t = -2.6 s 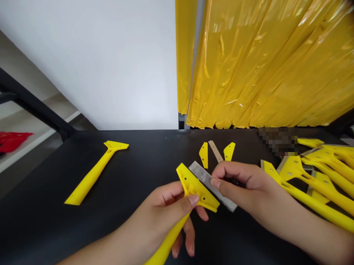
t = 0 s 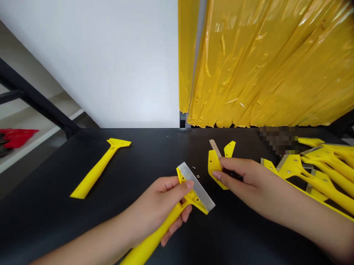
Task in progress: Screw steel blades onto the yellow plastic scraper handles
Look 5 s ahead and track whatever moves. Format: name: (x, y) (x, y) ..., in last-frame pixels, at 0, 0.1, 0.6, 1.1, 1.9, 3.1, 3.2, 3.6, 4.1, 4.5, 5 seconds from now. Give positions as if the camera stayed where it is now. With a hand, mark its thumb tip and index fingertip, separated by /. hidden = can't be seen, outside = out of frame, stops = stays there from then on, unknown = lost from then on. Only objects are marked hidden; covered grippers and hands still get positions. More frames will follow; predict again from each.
yellow plastic scraper handle: (165, 225) (167, 227) (172, 233) (169, 242) (115, 232) (156, 219) (156, 221) (157, 224) (161, 229) (158, 225) (158, 228)
steel blade: (197, 187) (199, 190) (191, 176) (207, 194) (202, 183) (182, 160) (182, 161) (184, 162) (188, 168) (182, 163) (183, 163)
yellow plastic clamp plate: (216, 169) (215, 178) (203, 193) (200, 202) (196, 188) (180, 168) (180, 169) (182, 171) (185, 178) (180, 172) (181, 173)
small screwdriver with red and dark handle: (232, 174) (234, 180) (224, 190) (215, 195) (230, 196) (252, 173) (249, 172) (246, 171) hidden hidden hidden
left hand: (196, 180)/(193, 206) (197, 182)/(194, 210) (201, 194)/(202, 212) (204, 200)/(200, 224) (183, 200)/(202, 173) (184, 168)/(180, 191) (185, 169)/(180, 192) (184, 168)/(181, 193) (187, 176)/(187, 204) (183, 171)/(183, 196) (183, 172)/(184, 198)
right hand: (214, 175)/(226, 187) (213, 182)/(221, 195) (200, 195)/(212, 201) (199, 207)/(206, 211) (199, 199)/(204, 208) (205, 180)/(205, 184) (204, 180)/(205, 185) (202, 181)/(199, 183) (205, 181)/(206, 188) (208, 179)/(214, 192) (207, 179)/(209, 189)

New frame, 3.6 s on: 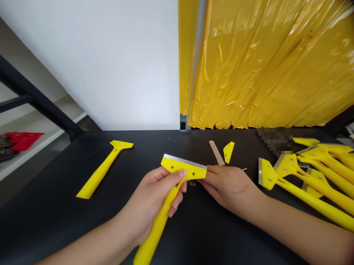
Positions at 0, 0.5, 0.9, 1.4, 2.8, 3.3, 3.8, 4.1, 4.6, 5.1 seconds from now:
yellow plastic scraper handle: (161, 219) (165, 223) (163, 219) (163, 221) (167, 220) (158, 209) (160, 215) (161, 222) stops
steel blade: (185, 161) (189, 167) (184, 162) (185, 162) (184, 161) (175, 152) (180, 158) (184, 163) stops
yellow plastic clamp plate: (184, 169) (187, 176) (182, 170) (183, 171) (183, 170) (173, 161) (178, 167) (182, 172) stops
small screwdriver with red and dark handle: (244, 169) hidden hidden hidden hidden (229, 194) (229, 190) (221, 178) (226, 188) (221, 191)
left hand: (186, 167)/(183, 190) (188, 174)/(189, 200) (185, 169)/(185, 192) (185, 170)/(186, 194) (186, 170)/(188, 194) (181, 164)/(180, 182) (185, 168)/(184, 189) (186, 173)/(185, 199) (188, 174)/(186, 198) (188, 173)/(186, 195)
right hand: (203, 180)/(199, 182) (205, 178)/(207, 186) (208, 176)/(214, 189) (208, 177)/(210, 186) (198, 194)/(196, 199) (185, 231)/(169, 211) (191, 214)/(188, 216) (202, 181)/(203, 186) (208, 173)/(214, 180) (209, 175)/(202, 181)

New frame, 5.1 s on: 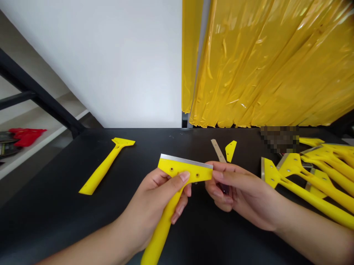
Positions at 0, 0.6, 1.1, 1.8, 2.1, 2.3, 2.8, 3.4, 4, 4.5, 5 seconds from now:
yellow plastic scraper handle: (165, 220) (164, 221) (160, 202) (159, 203) (160, 204) (160, 204) (160, 205) stops
steel blade: (187, 161) (184, 160) (173, 150) (174, 151) (174, 151) (175, 151) (176, 153) stops
yellow plastic clamp plate: (185, 170) (181, 169) (172, 157) (173, 158) (173, 158) (173, 158) (174, 159) stops
small screwdriver with red and dark handle: (225, 189) (223, 186) (221, 156) (217, 160) (218, 159) (218, 160) (223, 164) stops
small silver screw: hidden hidden (195, 165) (195, 165) (195, 165) (195, 165) (204, 172) (205, 173) (205, 174) stops
left hand: (190, 170)/(188, 192) (189, 170)/(183, 195) (179, 158)/(175, 180) (179, 159)/(175, 179) (179, 158)/(176, 180) (179, 158)/(176, 179) (182, 161)/(177, 180) stops
right hand: (212, 173)/(205, 179) (214, 171)/(209, 179) (219, 161)/(216, 161) (218, 158)/(216, 160) (219, 158)/(218, 159) (220, 159)/(218, 160) (224, 161)/(223, 164) (224, 162)/(223, 165) (224, 163)/(224, 167) (228, 163)/(225, 166) (228, 162)/(225, 166)

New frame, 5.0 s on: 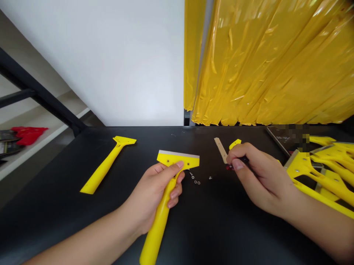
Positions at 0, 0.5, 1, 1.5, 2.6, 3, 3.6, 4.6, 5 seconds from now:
yellow plastic scraper handle: (163, 209) (164, 211) (165, 218) (167, 220) stops
steel blade: (179, 154) (181, 155) (189, 164) stops
yellow plastic clamp plate: (178, 160) (180, 162) (187, 171) stops
small screwdriver with red and dark handle: (230, 166) (229, 164) (240, 189) (233, 191) (226, 180) (228, 186) (228, 182) stops
small silver screw: (210, 177) (211, 177) (200, 177) (199, 178) (200, 179) stops
left hand: (185, 161)/(180, 181) (186, 163)/(182, 184) (193, 172)/(184, 192) (195, 174)/(187, 195) (195, 176)/(187, 197) (195, 176)/(186, 196) stops
right hand: (234, 162)/(231, 166) (228, 165)/(231, 166) (244, 196)/(254, 208) (238, 193)/(244, 214) (238, 186)/(227, 183) (232, 190)/(236, 194) (232, 187)/(240, 198) (235, 184)/(242, 188) (233, 188)/(237, 193)

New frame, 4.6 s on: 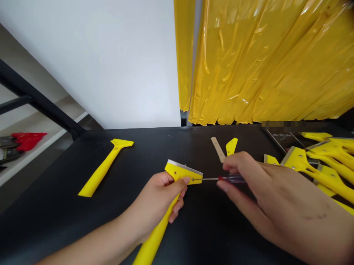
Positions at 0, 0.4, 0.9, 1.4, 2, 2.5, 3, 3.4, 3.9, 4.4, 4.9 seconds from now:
yellow plastic scraper handle: (163, 222) (164, 221) (158, 214) (157, 199) (161, 200) (174, 233) (179, 231) (167, 210) (159, 192) stops
steel blade: (185, 167) (186, 167) (178, 157) (170, 148) (183, 149) (219, 192) (221, 191) (196, 163) (179, 146) stops
yellow plastic clamp plate: (184, 174) (184, 174) (176, 164) (170, 155) (181, 158) (213, 201) (215, 200) (193, 172) (178, 154) stops
small screwdriver with red and dark handle: (222, 179) (222, 181) (218, 181) (246, 164) (238, 170) (230, 175) (225, 170) (221, 167) (217, 163) (224, 158) (214, 154)
small silver screw: (193, 180) (194, 180) (187, 169) (180, 157) (192, 162) (222, 215) (224, 212) (205, 178) (188, 157) stops
left hand: (191, 176)/(182, 195) (191, 176)/(183, 195) (185, 169)/(173, 192) (173, 157)/(176, 171) (177, 159)/(183, 172) (209, 204)/(213, 215) (209, 203)/(209, 203) (189, 173)/(188, 177) (171, 154)/(172, 162) (170, 154)/(170, 162) (175, 156)/(172, 161)
right hand: (226, 183)/(235, 186) (225, 187)/(230, 191) (223, 184)/(233, 199) (250, 173)/(246, 169) (201, 184)/(198, 187) (208, 178)/(212, 188) (209, 179)/(200, 188) (212, 165)/(206, 176) (210, 168)/(201, 164) (218, 160)/(217, 160) (216, 151)/(218, 154)

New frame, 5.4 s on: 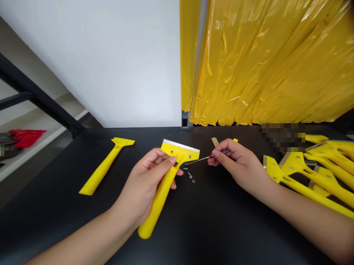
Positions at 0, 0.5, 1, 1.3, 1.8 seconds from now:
yellow plastic scraper handle: (162, 192) (162, 193) (163, 197) (170, 209) (171, 210)
steel blade: (181, 145) (181, 145) (184, 152) (200, 164) (202, 165)
yellow plastic clamp plate: (180, 152) (180, 153) (183, 158) (197, 171) (199, 172)
small screwdriver with red and dark handle: (212, 156) (213, 155) (225, 154) (224, 159) (221, 160)
small silver screw: (190, 155) (189, 156) (191, 162) (204, 176) (206, 177)
small silver screw: (185, 165) (185, 163) (191, 160) (187, 166) (187, 167)
left hand: (179, 155)/(175, 162) (178, 155)/(172, 163) (179, 159)/(178, 163) (187, 170)/(190, 171) (189, 169)/(192, 173)
right hand: (213, 152)/(215, 155) (214, 152)/(214, 154) (230, 155)/(230, 152) (229, 161)/(228, 158) (226, 162)/(226, 159)

